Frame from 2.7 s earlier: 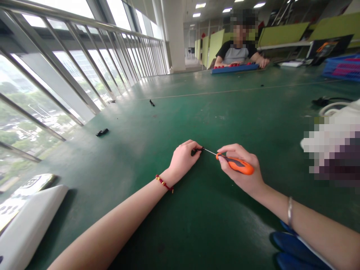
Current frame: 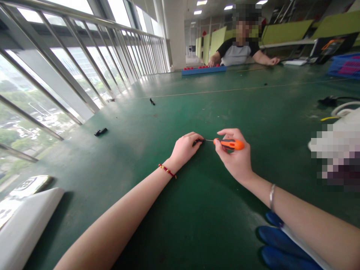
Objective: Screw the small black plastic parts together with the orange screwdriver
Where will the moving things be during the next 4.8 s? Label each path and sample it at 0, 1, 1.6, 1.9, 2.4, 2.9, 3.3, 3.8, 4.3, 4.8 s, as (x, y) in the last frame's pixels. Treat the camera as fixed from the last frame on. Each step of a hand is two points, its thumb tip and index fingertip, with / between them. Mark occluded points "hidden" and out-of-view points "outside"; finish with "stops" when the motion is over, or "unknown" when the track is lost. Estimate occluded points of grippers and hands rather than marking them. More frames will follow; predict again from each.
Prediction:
right hand: (216, 142)/(218, 137) (215, 143)/(217, 136) (217, 142)/(220, 134) (214, 142)/(216, 144) (214, 142)/(217, 145) (215, 142)/(217, 141) (215, 145)/(216, 138) (214, 144)/(216, 137) (214, 143)/(217, 143) (215, 143)/(217, 146)

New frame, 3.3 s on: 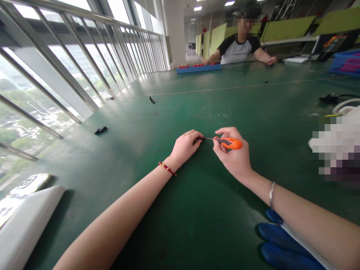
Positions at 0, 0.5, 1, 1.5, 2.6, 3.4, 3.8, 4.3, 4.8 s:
right hand: (215, 143)/(216, 136) (214, 142)/(216, 135) (214, 141)/(217, 141) (215, 141)/(217, 144) (215, 142)/(217, 145) (214, 142)/(217, 146) (214, 142)/(217, 146) (213, 143)/(216, 145) (213, 142)/(216, 143)

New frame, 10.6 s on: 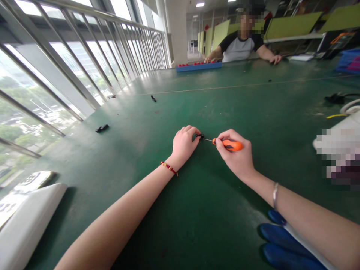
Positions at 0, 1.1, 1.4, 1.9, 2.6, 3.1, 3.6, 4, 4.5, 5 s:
orange and black screwdriver: (227, 144) (214, 145) (218, 142) (222, 140) (219, 142) (219, 142) (219, 143) (218, 143) (218, 143) (224, 138)
small black plastic part: (199, 137) (200, 138) (198, 137) (174, 138) (99, 153) (100, 152) (100, 152) (101, 151) (174, 145) (201, 144)
left hand: (198, 137)/(199, 136) (203, 148)/(206, 147) (199, 145)/(201, 144) (175, 142)/(176, 142) (95, 150)/(93, 150) (98, 153)/(96, 151) (98, 153)/(97, 151) (100, 153)/(98, 151) (176, 147)/(177, 144) (205, 144)/(208, 144)
right hand: (217, 141)/(218, 144) (208, 148)/(205, 146) (211, 144)/(210, 143) (215, 142)/(213, 142) (213, 145)/(211, 144) (212, 146)/(210, 145) (212, 146)/(210, 145) (212, 147)/(210, 145) (213, 147)/(210, 145) (217, 142)/(218, 134)

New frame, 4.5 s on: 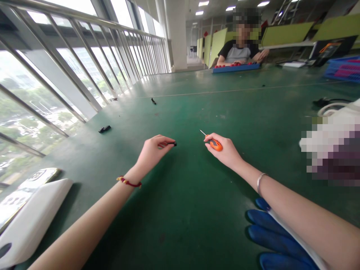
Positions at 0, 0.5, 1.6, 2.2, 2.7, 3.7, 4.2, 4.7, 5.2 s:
orange and black screwdriver: (213, 142) (217, 137) (224, 140) (225, 145) (224, 148) (219, 140) (221, 141) (223, 146) (220, 149)
small black plastic part: (173, 143) (197, 143) (195, 141) stops
left hand: (174, 145)/(175, 143) (201, 144)/(204, 143) (197, 142)/(200, 141) stops
right hand: (208, 146)/(205, 144) (211, 140)/(212, 134) (214, 139)/(215, 141) (212, 140)/(216, 144) (211, 142)/(213, 142) (212, 142)/(214, 134) (211, 143)/(217, 130) (211, 143)/(217, 128) (209, 144)/(214, 132)

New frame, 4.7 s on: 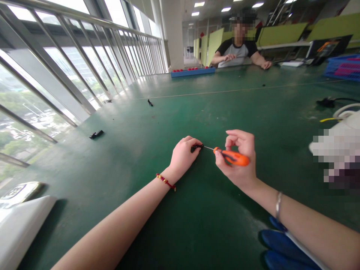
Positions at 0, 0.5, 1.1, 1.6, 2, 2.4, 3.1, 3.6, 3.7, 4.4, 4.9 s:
orange and black screwdriver: (231, 156) (227, 160) (229, 159) (228, 159) (229, 159) (230, 159) (225, 148) (227, 149) (228, 160) stops
right hand: (217, 152)/(224, 135) (214, 154)/(220, 139) (214, 152)/(216, 145) (215, 152)/(215, 148) (215, 151)/(214, 152) (214, 152)/(216, 147) (217, 152)/(220, 138) (216, 152)/(221, 137) (214, 153)/(219, 139) (213, 152)/(213, 150) (213, 151)/(213, 149)

